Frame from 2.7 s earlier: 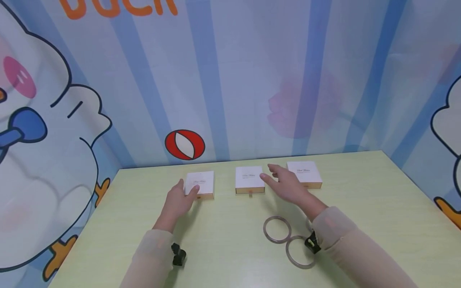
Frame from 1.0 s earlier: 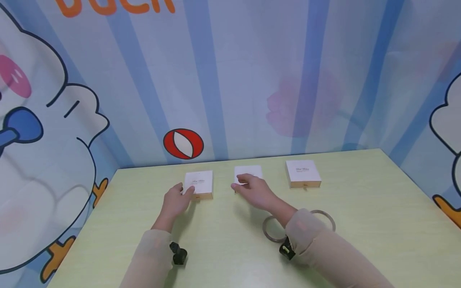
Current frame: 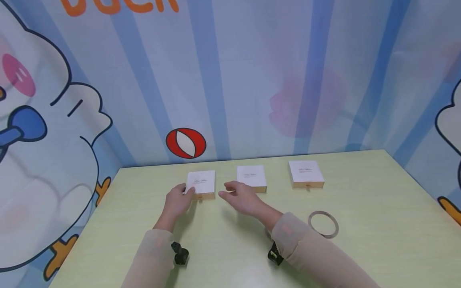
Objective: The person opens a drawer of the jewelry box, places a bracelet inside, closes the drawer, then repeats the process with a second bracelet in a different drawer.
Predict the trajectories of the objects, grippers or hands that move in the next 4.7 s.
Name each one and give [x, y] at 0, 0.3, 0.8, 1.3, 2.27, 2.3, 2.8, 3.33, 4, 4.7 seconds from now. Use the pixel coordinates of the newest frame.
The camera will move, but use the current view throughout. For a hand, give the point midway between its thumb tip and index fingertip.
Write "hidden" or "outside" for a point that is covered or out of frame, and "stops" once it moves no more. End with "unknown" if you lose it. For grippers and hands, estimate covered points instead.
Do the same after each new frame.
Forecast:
white jewelry box with sliding drawer: [201, 183] [201, 183] [201, 184] [202, 183] [205, 189] [205, 189] [209, 193] [210, 194] [210, 196] [211, 199]
right hand: [222, 185] [219, 185] [216, 188] [214, 189] [220, 190] [220, 190] [223, 192] [224, 193] stops

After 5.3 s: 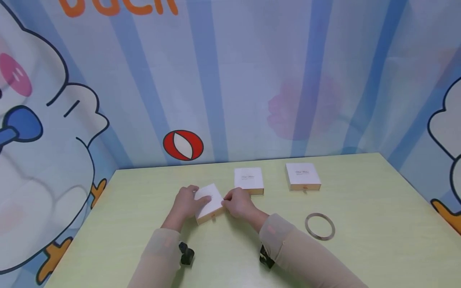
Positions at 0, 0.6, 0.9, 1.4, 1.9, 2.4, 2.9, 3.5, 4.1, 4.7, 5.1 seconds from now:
right hand: [223, 198] [221, 209] [217, 213] [219, 214] [220, 215] [219, 215] [220, 217] stops

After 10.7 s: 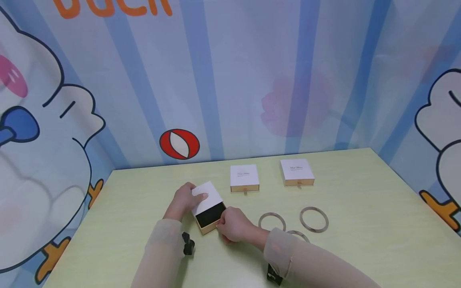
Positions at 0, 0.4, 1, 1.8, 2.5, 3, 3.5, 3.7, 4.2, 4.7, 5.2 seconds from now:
right hand: [221, 224] [222, 225] [223, 226] [225, 229] [225, 230] [225, 230] [226, 231] [227, 231] [226, 229] [233, 222] [242, 217]

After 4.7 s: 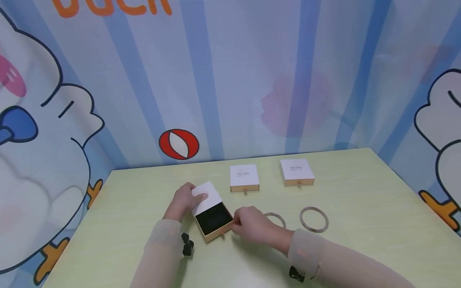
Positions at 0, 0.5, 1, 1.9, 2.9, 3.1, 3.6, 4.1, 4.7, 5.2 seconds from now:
gray-brown bangle bracelet: [272, 226] [272, 226] [272, 226] [272, 226] [272, 225] [271, 226] [267, 226] [262, 223] stops
right hand: [233, 222] [242, 217] [248, 212] [261, 205] [266, 208] [266, 208] [266, 209] [265, 207] stops

